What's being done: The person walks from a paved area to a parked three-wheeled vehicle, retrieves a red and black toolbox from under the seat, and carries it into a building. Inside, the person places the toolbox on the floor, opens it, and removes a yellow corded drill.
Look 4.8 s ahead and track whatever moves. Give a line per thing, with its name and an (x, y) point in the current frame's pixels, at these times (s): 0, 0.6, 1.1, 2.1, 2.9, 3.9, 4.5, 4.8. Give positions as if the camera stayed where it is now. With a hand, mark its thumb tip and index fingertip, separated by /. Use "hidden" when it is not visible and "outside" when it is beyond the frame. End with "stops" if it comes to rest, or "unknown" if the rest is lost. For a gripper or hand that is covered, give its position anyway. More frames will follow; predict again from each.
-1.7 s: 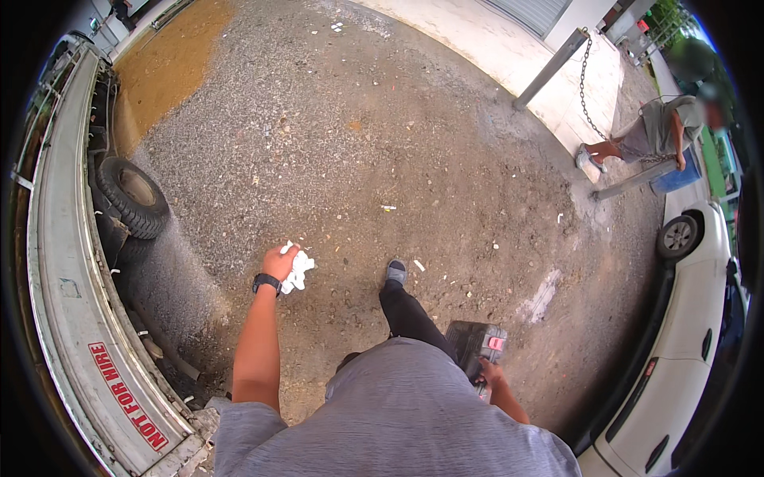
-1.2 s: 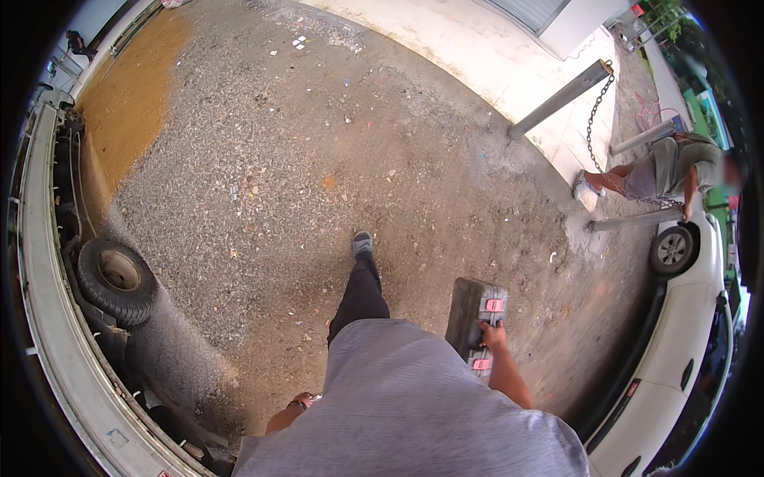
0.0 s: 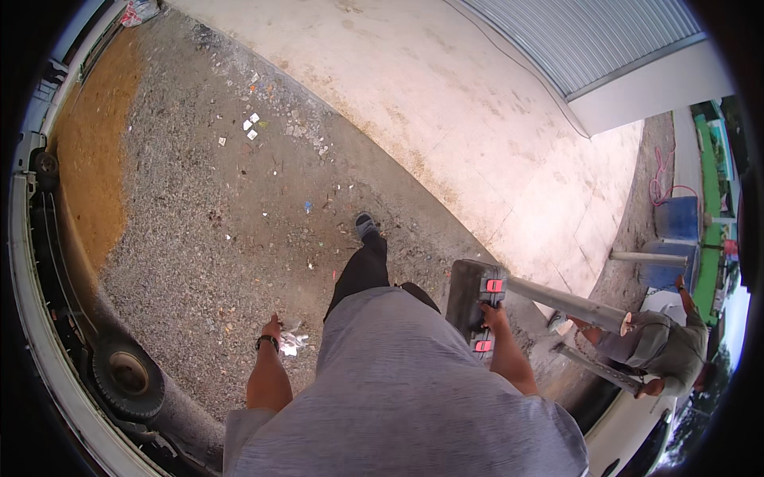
black toolbox with red latches: (476, 308) (481, 229) (490, 235) (510, 189) (513, 108) (516, 100) (455, 30) outside
white rag: (291, 342) (233, 219) (258, 228) (303, 147) (336, 114) (337, 123) (310, 91) (268, 24)
left hand: (273, 312)/(283, 325) (221, 193)/(225, 211) (253, 202)/(251, 218) (300, 122)/(296, 141) (319, 99)/(320, 116) (320, 105)/(321, 124) (298, 76)/(299, 93) (263, 15)/(260, 27)
right hand: (481, 302)/(490, 299) (489, 225)/(495, 231) (495, 234)/(503, 238) (513, 187)/(518, 195) (517, 105)/(523, 108) (518, 95)/(524, 101) (460, 25)/(465, 28) outside

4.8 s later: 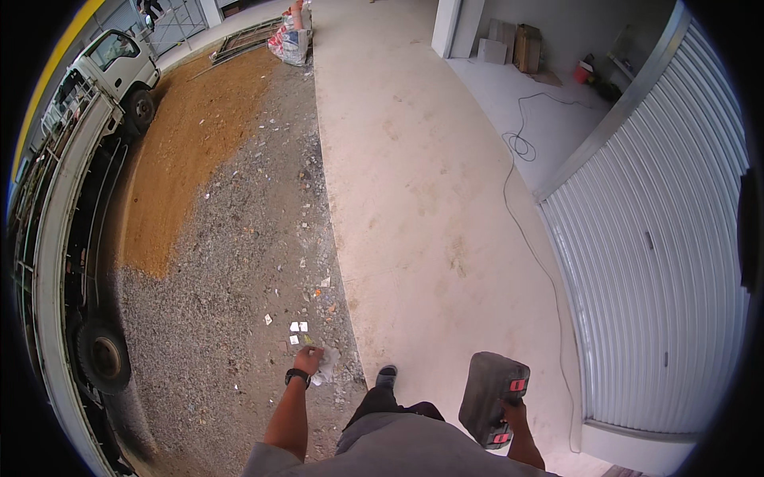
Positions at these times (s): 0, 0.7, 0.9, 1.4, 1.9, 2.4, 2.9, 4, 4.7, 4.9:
black toolbox with red latches: (493, 399) (501, 309) (494, 267) (438, 134) (392, 77) (375, 52) (370, 34) (381, 8) (392, 0) outside
white rag: (323, 365) (351, 369) (359, 333) (298, 138) (284, 90) (277, 62) (297, 46) (329, 6) outside outside
left hand: (323, 350)/(316, 353) (350, 338)/(343, 352) (356, 305)/(351, 323) (293, 134)/(292, 138) (310, 126)/(307, 134) (281, 54)/(276, 61) (298, 43)/(296, 47) (333, 5)/(332, 7) outside outside
right hand: (501, 404)/(507, 399) (502, 323)/(503, 331) (494, 281)/(496, 281) (443, 135)/(446, 140) (392, 74)/(397, 79) (371, 51)/(378, 57) (368, 33)/(370, 36) (378, 6)/(381, 10) outside/(393, 1) outside

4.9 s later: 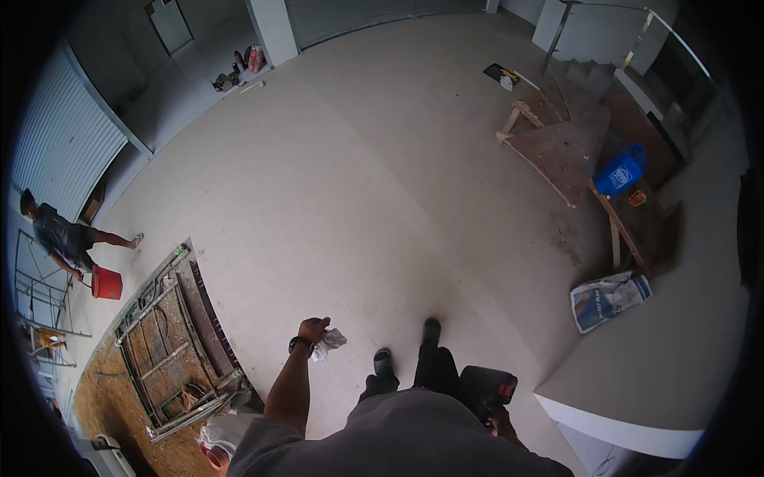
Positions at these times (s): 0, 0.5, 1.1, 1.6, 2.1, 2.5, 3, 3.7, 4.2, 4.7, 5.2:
black toolbox with red latches: (486, 392) (495, 294) (421, 144) (368, 82) (323, 49) (296, 43) (260, 44) (234, 56) (228, 82) (232, 96) (233, 96)
white rag: (328, 343) (342, 339) (295, 206) (289, 142) (264, 106) (235, 84) (251, 80) (246, 43) (266, 65) (268, 92) (265, 92)
left hand: (328, 321)/(325, 328) (335, 316)/(331, 330) (289, 191)/(288, 203) (269, 134)/(282, 146) (258, 103)/(260, 110) (229, 83)/(231, 88) (244, 84)/(247, 87) (241, 47)/(243, 51) (260, 68)/(263, 70) (262, 93)/(264, 97) (260, 93)/(261, 97)
right hand: (487, 405)/(485, 404) (482, 300)/(490, 298) (433, 155)/(435, 157) (373, 87)/(377, 91) (331, 50)/(336, 53) (300, 44)/(306, 45) (264, 45)/(266, 44) (236, 56)/(231, 60) (228, 78)/(227, 81) (244, 90)/(241, 91) (254, 81)/(253, 83)

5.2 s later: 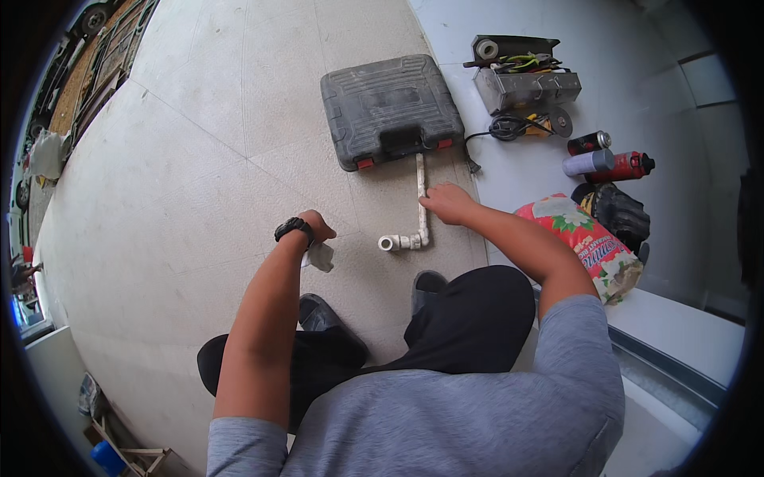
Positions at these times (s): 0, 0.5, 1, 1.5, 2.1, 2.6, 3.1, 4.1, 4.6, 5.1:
black toolbox with red latches: (390, 111) (390, 111) (390, 111) (390, 115) (394, 149) (394, 149) (398, 157) (398, 158) (382, 146) (382, 146)
white rag: (319, 256) (306, 266) (296, 257) (330, 255) (368, 226) (370, 251) (367, 244) (294, 189) (300, 124) (319, 127)
white pipe with elbow fitting: (423, 217) (420, 206) (386, 293) stops
left hand: (331, 236)/(317, 232) (320, 241)/(306, 238) (310, 228)/(296, 227) (337, 223)/(331, 227) (355, 206)/(366, 205) (356, 226)/(343, 223) (362, 222)/(346, 208) (282, 162)/(279, 149) (277, 85)/(283, 88) (296, 97)/(300, 95)
right hand: (436, 213)/(431, 207) (400, 246)/(405, 239) (360, 220)/(370, 216) (401, 182)/(401, 159) (444, 203)/(443, 204) (456, 206)/(465, 200) (455, 179)/(458, 176) (492, 92)/(502, 86) (336, 121)/(332, 106) (323, 110)/(327, 123)

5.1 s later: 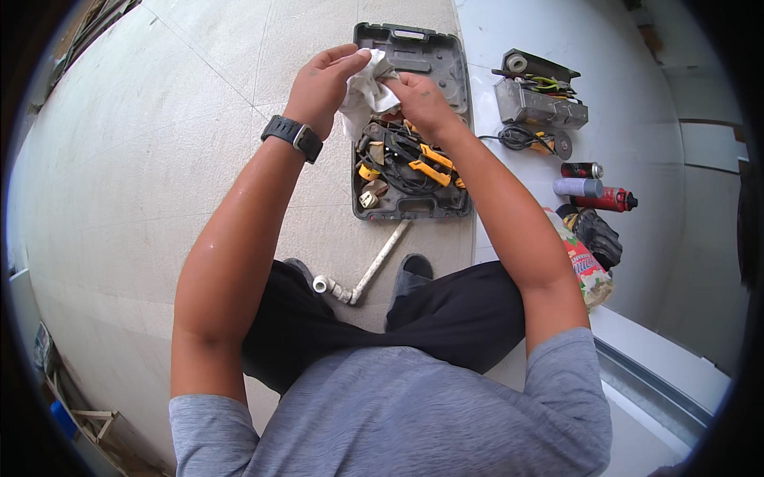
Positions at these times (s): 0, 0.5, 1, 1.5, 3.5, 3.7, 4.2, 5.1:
white rag: (369, 89) (383, 84) (312, 220) (310, 228) (462, 86) (451, 86) stops
yellow-handled hand riveter: (418, 160) (418, 160) (418, 160) (418, 160) (418, 160) (418, 160) (420, 145) (419, 215)
left hand: (364, 53)/(357, 53) (323, 28)/(336, 42) (310, 15)/(403, 49) (299, 7)/(431, 31) (326, 125)/(301, 103) (330, 126)/(307, 100) (345, 126)/(323, 98) (354, 126)/(334, 99)
right hand: (377, 74)/(373, 88) (401, 54)/(395, 44) (284, 191)/(280, 194) (278, 180)/(270, 181) (481, 87)/(498, 73) (436, 154)/(444, 143) (433, 161)/(442, 155) (427, 188)/(446, 175)

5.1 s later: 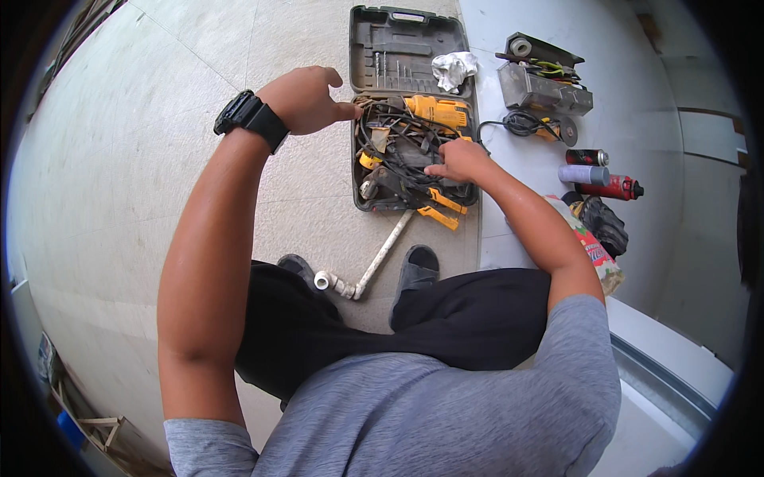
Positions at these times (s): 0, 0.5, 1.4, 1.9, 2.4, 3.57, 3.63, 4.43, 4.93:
yellow corded drill: (439, 111) (439, 111) (439, 111) (439, 114) (441, 112) (358, 126) (357, 117) (246, 50) (244, 48)
left hand: (355, 111)/(332, 82) (320, 118)/(296, 90) (334, 113)/(310, 85) (329, 112)/(307, 88) (335, 113)/(315, 85) (351, 98)/(303, 136) (340, 86)/(295, 138) (200, 13)/(262, 15) (190, 17)/(251, 8)
right hand: (432, 176)/(451, 162) (438, 131)/(450, 114) (441, 139)/(431, 133) (458, 155)/(477, 144) (468, 148)/(470, 150) (398, 169)/(403, 153) (398, 155)/(404, 131) (428, 125)/(442, 102) (445, 128)/(441, 122)

